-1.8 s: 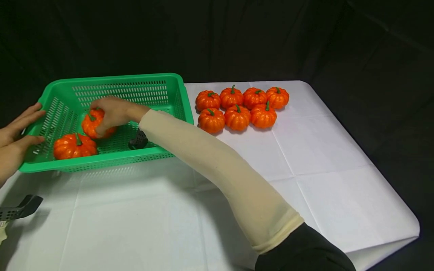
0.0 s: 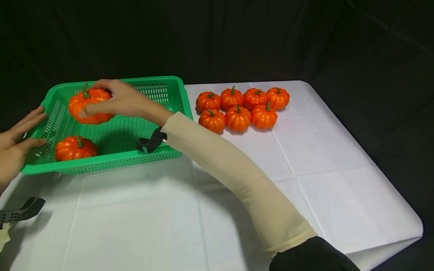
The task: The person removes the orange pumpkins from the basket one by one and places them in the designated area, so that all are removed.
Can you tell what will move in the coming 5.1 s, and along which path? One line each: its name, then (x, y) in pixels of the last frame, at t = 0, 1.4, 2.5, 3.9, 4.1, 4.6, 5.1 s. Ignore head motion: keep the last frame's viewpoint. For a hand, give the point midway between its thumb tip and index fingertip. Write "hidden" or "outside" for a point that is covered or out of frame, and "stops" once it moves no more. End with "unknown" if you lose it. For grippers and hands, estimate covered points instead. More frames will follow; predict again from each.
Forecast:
small orange pumpkin: (92, 106) (116, 112) (153, 108) (210, 98) (218, 97) (234, 94) (249, 93)
right hand: (102, 104) (126, 109) (161, 105) (216, 97) (223, 95) (239, 93) (253, 92)

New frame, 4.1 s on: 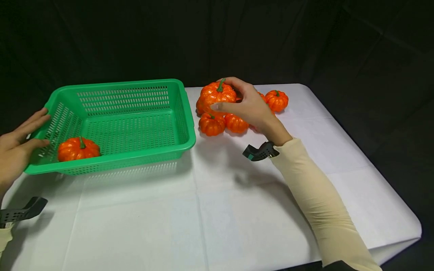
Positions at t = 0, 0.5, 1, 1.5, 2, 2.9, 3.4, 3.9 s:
small orange pumpkin: (218, 99) (234, 96) (248, 95) (264, 97) (276, 101) (290, 112) (289, 115) (287, 116)
right hand: (223, 97) (238, 95) (252, 94) (268, 95) (280, 100) (293, 109) (292, 113) (290, 114)

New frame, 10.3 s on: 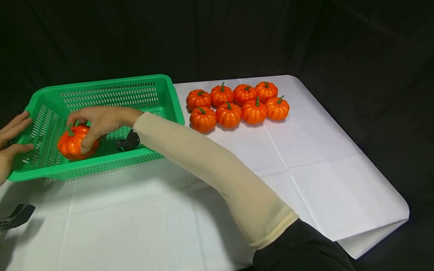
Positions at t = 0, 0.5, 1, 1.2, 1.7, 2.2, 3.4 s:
small orange pumpkin: (78, 143) (75, 134) (74, 127) (72, 122) (77, 111) (93, 107) hidden
right hand: (92, 140) (89, 133) (88, 123) (87, 120) (92, 109) (106, 105) unknown

